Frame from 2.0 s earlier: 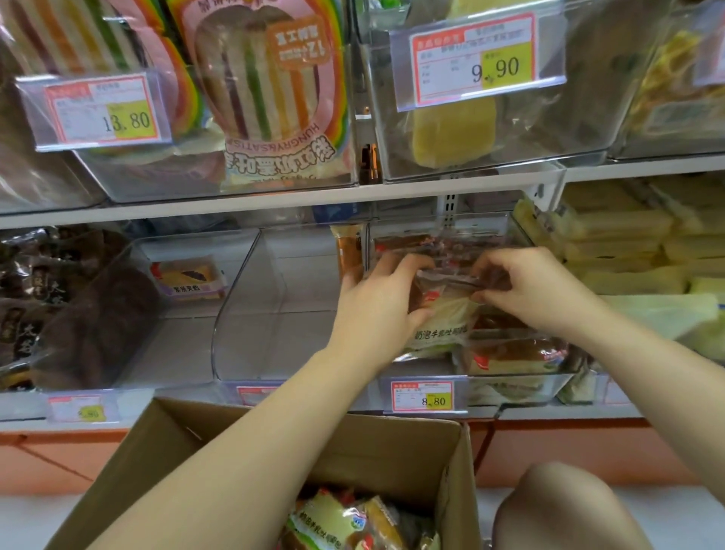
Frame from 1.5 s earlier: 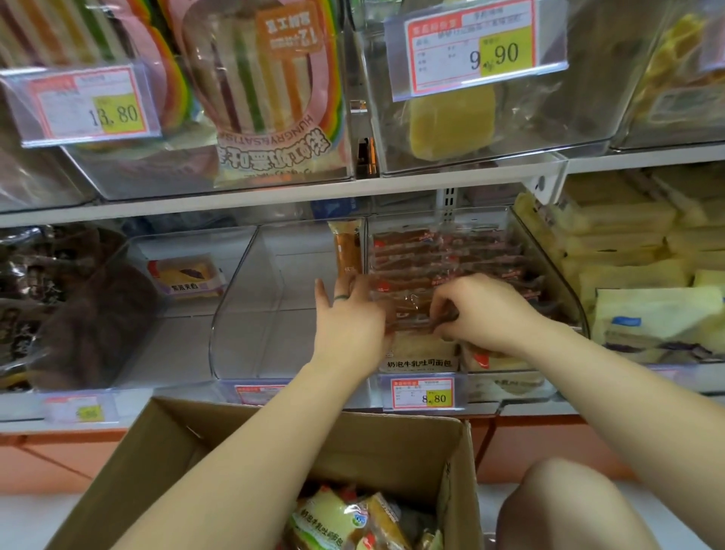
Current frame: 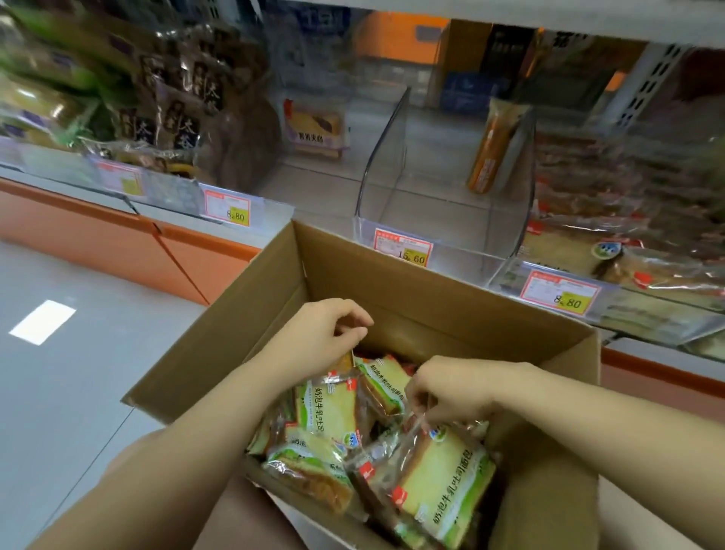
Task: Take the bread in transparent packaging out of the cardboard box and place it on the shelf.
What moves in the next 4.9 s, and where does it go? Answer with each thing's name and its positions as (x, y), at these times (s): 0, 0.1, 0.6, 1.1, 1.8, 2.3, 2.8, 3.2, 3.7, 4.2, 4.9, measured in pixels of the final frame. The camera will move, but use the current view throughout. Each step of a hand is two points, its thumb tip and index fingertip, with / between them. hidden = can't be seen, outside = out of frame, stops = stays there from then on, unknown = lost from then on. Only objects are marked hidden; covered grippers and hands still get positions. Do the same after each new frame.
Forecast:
clear-wrapped milk toast packet: (436, 476) (432, 425) (546, 230) (629, 231) (580, 255) (560, 255) (580, 257) stops
clear-wrapped milk toast packet: hidden (466, 419) (466, 419) (466, 419) (466, 419) (466, 419) (466, 419) (466, 419) (412, 478) (352, 346) (327, 350)
clear-wrapped milk toast packet: hidden hidden hidden hidden hidden hidden hidden hidden hidden (437, 489) (433, 512)
left hand: (365, 327)/(375, 321) (394, 335)/(398, 323) (542, 205)/(565, 161) (637, 198)/(667, 158) (563, 242)/(571, 231) (523, 260)/(537, 234) (437, 273)/(445, 268) (326, 323)/(339, 314) (334, 342)/(347, 334) (341, 342)/(336, 321) (322, 338)/(310, 314)
right hand: (420, 421)/(421, 417) (428, 379)/(432, 378) (603, 182)/(622, 180) (693, 211)/(712, 212) (607, 256)/(578, 242) (569, 241)/(572, 207) (505, 259)/(494, 253) (389, 408)/(377, 384) (399, 414)/(398, 418) (388, 314)/(382, 308) (416, 473)/(405, 428)

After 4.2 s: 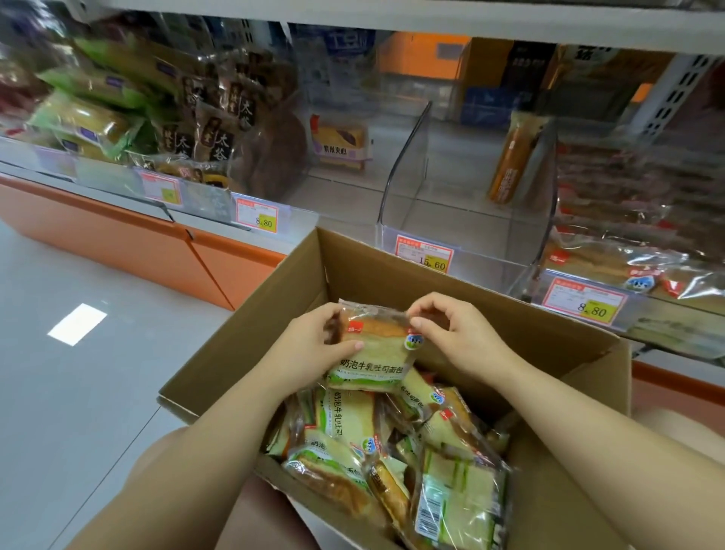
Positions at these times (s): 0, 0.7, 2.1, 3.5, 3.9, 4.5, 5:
clear-wrapped milk toast packet: (374, 347) (352, 347) (380, 233) (608, 150) (607, 140) (614, 146) (605, 152)
clear-wrapped milk toast packet: (457, 493) (453, 516) (491, 170) (668, 110) (659, 106) outside outside
left hand: (363, 344)/(358, 323) (344, 340)/(333, 317) (391, 178)/(364, 181) (606, 171)/(611, 123) (586, 178)/(590, 124) (634, 198)/(659, 157) (584, 178)/(629, 139)
right hand: (409, 318)/(403, 311) (435, 480)/(423, 436) (505, 236)/(502, 229) (626, 184)/(653, 127) (635, 169)/(651, 121) outside (714, 184)/(693, 143)

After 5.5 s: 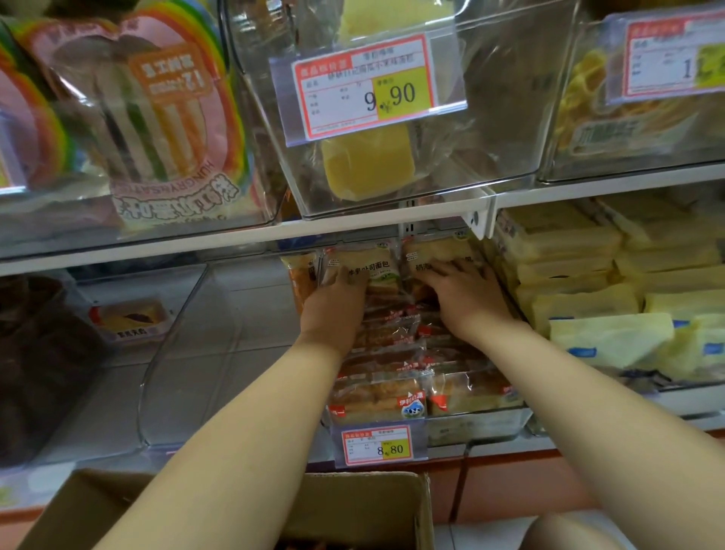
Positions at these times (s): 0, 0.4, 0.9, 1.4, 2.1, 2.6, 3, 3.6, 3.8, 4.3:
clear-wrapped milk toast packet: outside outside outside outside outside (95, 544) (106, 542) (82, 528) (109, 450) (312, 306)
clear-wrapped milk toast packet: outside outside outside outside outside outside outside outside outside (435, 379)
left hand: (347, 299)/(363, 259) (351, 305)/(360, 280) outside/(140, 531) outside outside outside outside/(2, 546) outside outside (264, 358)/(215, 313)
right hand: (449, 292)/(412, 261) (401, 307)/(388, 282) outside outside outside outside outside outside outside/(215, 532) (424, 377)/(422, 333)

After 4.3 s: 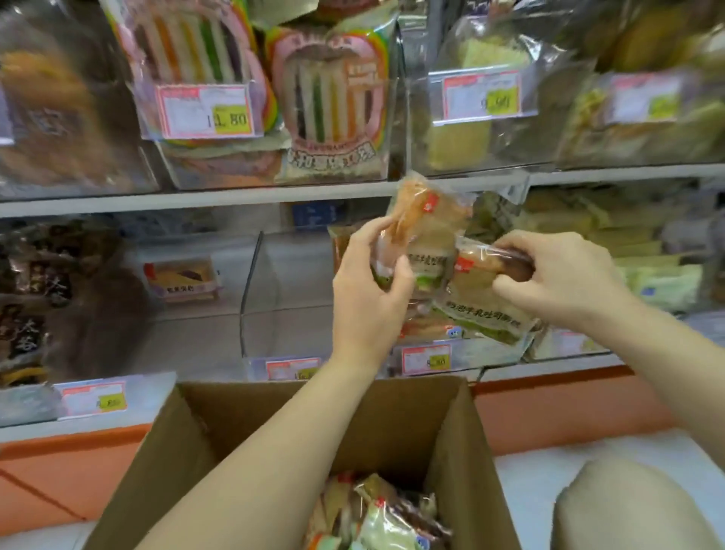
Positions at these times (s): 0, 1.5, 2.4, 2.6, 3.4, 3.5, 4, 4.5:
clear-wrapped milk toast packet: (421, 232) (416, 278) (418, 293) stops
clear-wrapped milk toast packet: (487, 293) (489, 274) (485, 281) stops
clear-wrapped milk toast packet: (397, 522) (397, 522) (397, 522) (390, 549) (240, 452) (228, 440) (230, 447) (229, 430)
clear-wrapped milk toast packet: outside outside outside outside outside outside outside (248, 541)
left hand: (404, 257)/(401, 216) (441, 303)/(434, 269) (251, 449)/(262, 437) (259, 443)/(271, 431) (243, 450)/(246, 421) (223, 443)/(224, 408) (225, 449)/(224, 415) (222, 438)/(223, 402)
right hand: (494, 277)/(488, 255) (474, 294)/(462, 258) (364, 509)/(358, 471) (378, 522)/(391, 481) (269, 438)/(262, 410) (271, 438)/(273, 399) outside/(283, 532) (265, 537)/(273, 512)

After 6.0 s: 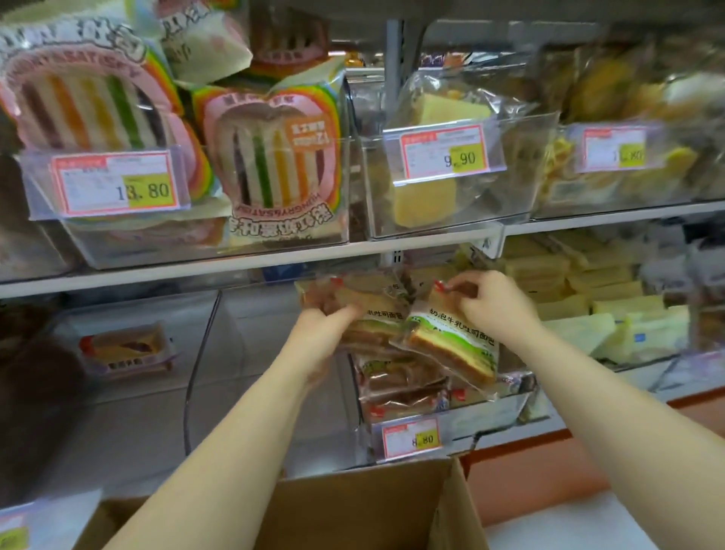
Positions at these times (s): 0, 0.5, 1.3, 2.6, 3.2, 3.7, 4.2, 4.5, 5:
clear-wrapped milk toast packet: (368, 312) (371, 319) (376, 286) stops
clear-wrapped milk toast packet: (453, 335) (437, 332) (446, 272) (452, 275) stops
left hand: (367, 303)/(348, 285) (377, 360)/(372, 309) (377, 299)/(379, 273) (276, 457)/(287, 441) outside outside outside outside/(229, 542) outside/(246, 509)
right hand: (450, 295)/(440, 289) (414, 373)/(418, 301) (468, 297)/(449, 274) (322, 432)/(314, 427) unknown

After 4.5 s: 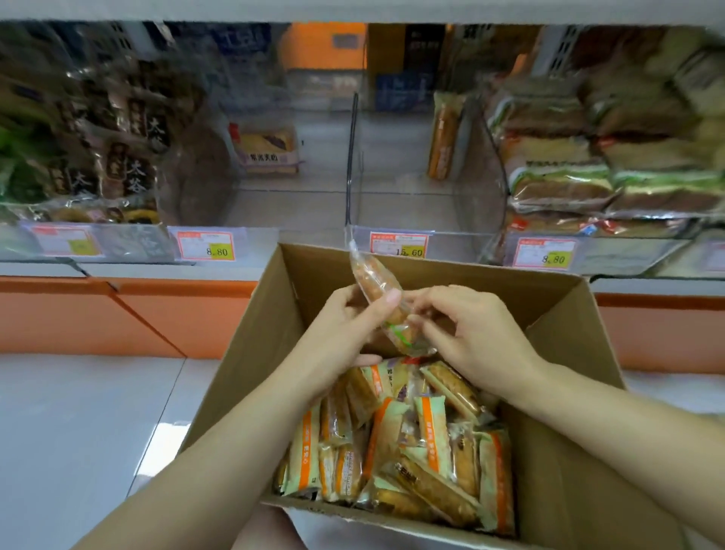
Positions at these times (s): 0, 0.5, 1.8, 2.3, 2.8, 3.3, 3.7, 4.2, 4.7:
clear-wrapped milk toast packet: (385, 297) (436, 263) (703, 114) (648, 125) (649, 125) (707, 127) (689, 133) (693, 129) (654, 146)
left hand: (402, 287)/(388, 283) (408, 275)/(419, 252) (616, 173)/(616, 135) (550, 170)/(559, 141) (547, 167)/(573, 140) (598, 173)/(613, 149) (598, 115)/(578, 99) (653, 138)/(588, 107) (630, 154)/(572, 115)
right hand: (415, 323)/(407, 316) (461, 289)/(447, 271) (640, 138)/(632, 105) (581, 183)/(575, 107) (579, 193)/(564, 131) (635, 189)/(619, 131) (635, 183)/(631, 136) (673, 112)/(668, 81) (610, 114)/(598, 105)

